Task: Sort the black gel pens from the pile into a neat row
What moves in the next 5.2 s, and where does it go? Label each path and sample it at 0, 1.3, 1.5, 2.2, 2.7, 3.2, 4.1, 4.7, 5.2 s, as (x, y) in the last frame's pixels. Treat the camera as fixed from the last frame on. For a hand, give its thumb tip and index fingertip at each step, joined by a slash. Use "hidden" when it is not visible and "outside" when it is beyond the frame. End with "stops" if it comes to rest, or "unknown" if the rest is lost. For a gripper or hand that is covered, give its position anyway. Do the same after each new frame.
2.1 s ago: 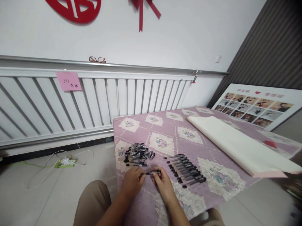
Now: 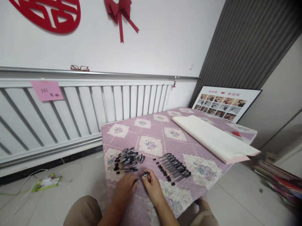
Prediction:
black gel pen: (139, 177) (138, 180) (139, 180) (140, 177) (141, 177) (175, 183) (185, 183) stops
left hand: (136, 182)/(138, 180) (136, 183)/(138, 183) (136, 183)/(139, 183) (135, 182)/(138, 177) (135, 182)/(137, 174) (133, 180)/(134, 172) (130, 177)/(133, 173) (129, 177)/(133, 172) (130, 177)/(133, 170)
right hand: (144, 176)/(143, 171) (142, 174)/(143, 178) (141, 176)/(141, 179) (146, 172)/(146, 171) (148, 171)/(147, 169) (185, 176)/(185, 173) (192, 175)/(192, 173) (188, 172)/(188, 169) (143, 161)/(140, 158)

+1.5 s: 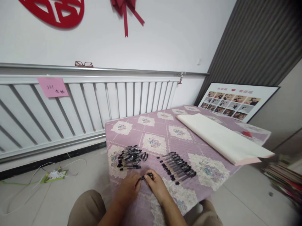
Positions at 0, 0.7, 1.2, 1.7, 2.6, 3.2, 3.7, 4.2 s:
black gel pen: (143, 178) (144, 175) (144, 175) (180, 183) (190, 183) stops
left hand: (139, 181)/(142, 181) (139, 180)/(142, 175) (139, 180)/(141, 172) (136, 178)/(138, 170) (134, 174)/(137, 170) stops
right hand: (145, 174)/(145, 177) (150, 170)/(150, 169) (152, 170)/(151, 168) (191, 177)/(191, 174) (199, 176)/(198, 174) (194, 173)/(194, 170) (147, 160)/(144, 156) (143, 159)/(145, 158)

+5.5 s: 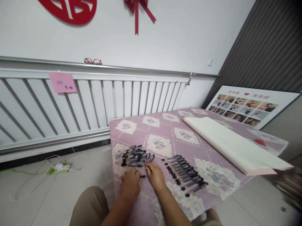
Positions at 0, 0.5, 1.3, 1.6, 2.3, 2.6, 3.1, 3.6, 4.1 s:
right hand: (148, 167)/(145, 167) (144, 164)/(142, 163) (143, 165)/(142, 164) (143, 164)/(142, 164) (150, 165)/(149, 163) (153, 169)/(151, 166) (152, 172)/(151, 172) (150, 175)/(149, 174) (149, 177)/(148, 177)

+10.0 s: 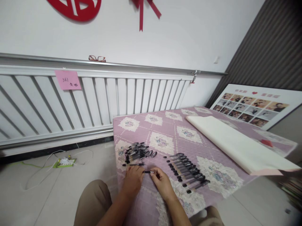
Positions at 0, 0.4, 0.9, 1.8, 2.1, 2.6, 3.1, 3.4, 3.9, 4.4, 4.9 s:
black gel pen: (141, 172) (141, 172) (141, 172) (141, 169) (141, 169) (141, 169) (141, 171) (142, 172) (146, 175) (148, 177) (148, 175)
clear pen cap with black clip: hidden (155, 154) (155, 154) (154, 154) (153, 155) (155, 165) (163, 172) (164, 174) (162, 177) (159, 179) (160, 176)
left hand: (142, 172)/(145, 172) (142, 172)/(146, 172) (142, 172)/(146, 172) (142, 171)/(145, 170) (142, 170)/(145, 169) (141, 170)/(144, 168) (142, 172)/(145, 171) (144, 173)/(146, 171) (145, 177)/(149, 176) (146, 178)/(149, 178) (146, 176)/(149, 175)
right hand: (151, 172)/(150, 172) (151, 171)/(151, 175) (150, 173)/(150, 171) (156, 159)/(153, 154) (155, 159)/(151, 151) (157, 167)/(155, 164) (160, 171)/(159, 169) (161, 172)/(159, 172) (158, 175)/(157, 175) (155, 179)/(153, 178) (157, 174)/(156, 173)

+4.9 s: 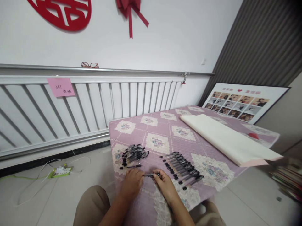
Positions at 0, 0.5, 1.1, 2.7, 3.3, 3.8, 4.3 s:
black gel pen: (145, 175) (144, 176) (145, 177) (166, 154) stops
left hand: (142, 177)/(146, 176) (142, 177)/(144, 178) (143, 179)/(144, 180) (167, 153)/(166, 154) (168, 156)/(169, 157) (166, 154)/(168, 154) (138, 160)/(140, 161)

